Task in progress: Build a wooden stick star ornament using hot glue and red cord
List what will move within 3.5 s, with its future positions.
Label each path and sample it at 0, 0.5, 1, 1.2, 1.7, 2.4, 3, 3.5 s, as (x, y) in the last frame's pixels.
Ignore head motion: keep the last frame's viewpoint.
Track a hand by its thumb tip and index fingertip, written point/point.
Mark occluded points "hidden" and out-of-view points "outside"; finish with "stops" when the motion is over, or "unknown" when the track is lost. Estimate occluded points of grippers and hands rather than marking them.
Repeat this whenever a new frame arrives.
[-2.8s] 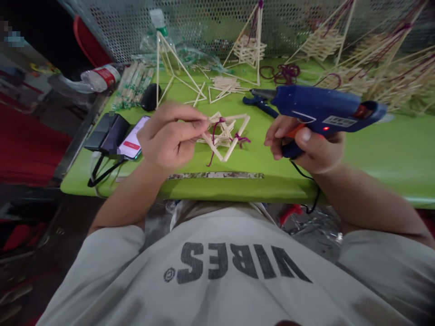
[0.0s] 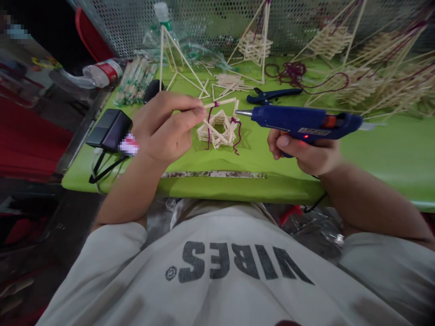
blue hot glue gun: (304, 124) (308, 102) (312, 89) (322, 96) (292, 122) (287, 129) (285, 131) (294, 114)
small wooden stick frame tied with red cord: (220, 118) (220, 117) (220, 115) (221, 119) (218, 135) (219, 141) (219, 142) (208, 115)
left hand: (191, 119)/(194, 115) (189, 121)/(196, 114) (192, 118)/(203, 112) (195, 120)/(206, 114) (200, 124)/(215, 123) (207, 137)/(213, 135) (207, 132)/(219, 134) (173, 111)/(189, 101)
right hand: (274, 141)/(273, 144) (278, 119)/(276, 126) (305, 97)/(285, 111) (315, 111)/(284, 125) (285, 138)/(268, 141) (282, 145)/(265, 144) (279, 147)/(264, 146) (300, 124)/(272, 134)

